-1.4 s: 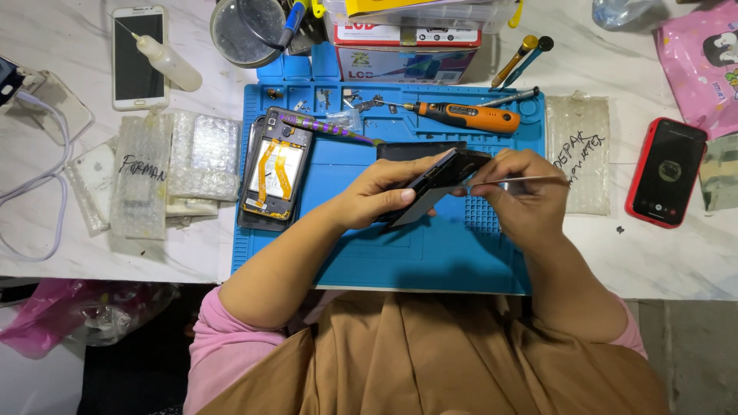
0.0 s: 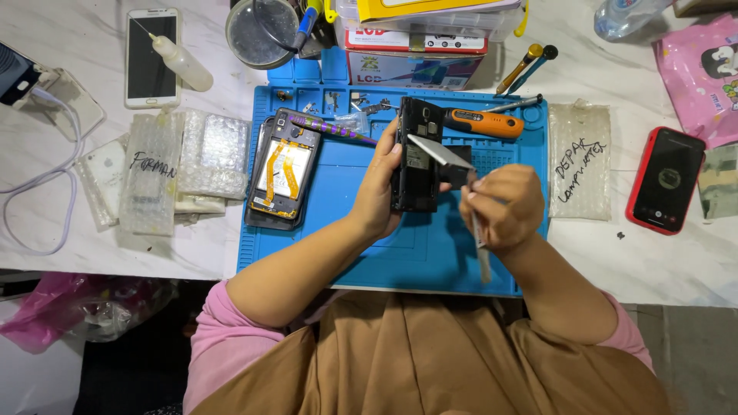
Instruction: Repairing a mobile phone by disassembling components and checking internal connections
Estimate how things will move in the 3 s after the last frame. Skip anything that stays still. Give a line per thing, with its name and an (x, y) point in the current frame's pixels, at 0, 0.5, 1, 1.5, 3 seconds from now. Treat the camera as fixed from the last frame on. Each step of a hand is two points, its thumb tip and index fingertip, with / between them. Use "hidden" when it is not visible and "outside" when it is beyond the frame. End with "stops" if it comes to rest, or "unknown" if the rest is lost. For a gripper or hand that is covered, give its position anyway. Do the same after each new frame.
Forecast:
black phone frame: (417, 156) (415, 147) (378, 116) (420, 141) (430, 149)
silver-backed phone screen panel: (441, 158) (469, 144) (411, 210) stops
thin metal pry tool: (479, 236) (527, 189) (442, 205) hidden hidden
left hand: (398, 149)/(408, 117) (402, 143)/(407, 108) (353, 114)/(351, 69) (434, 172)/(382, 98) (429, 163)/(405, 86)
right hand: (462, 192)/(469, 196) (498, 134)/(509, 145) (416, 202)/(422, 196) (423, 189)/(441, 147) (437, 188)/(434, 149)

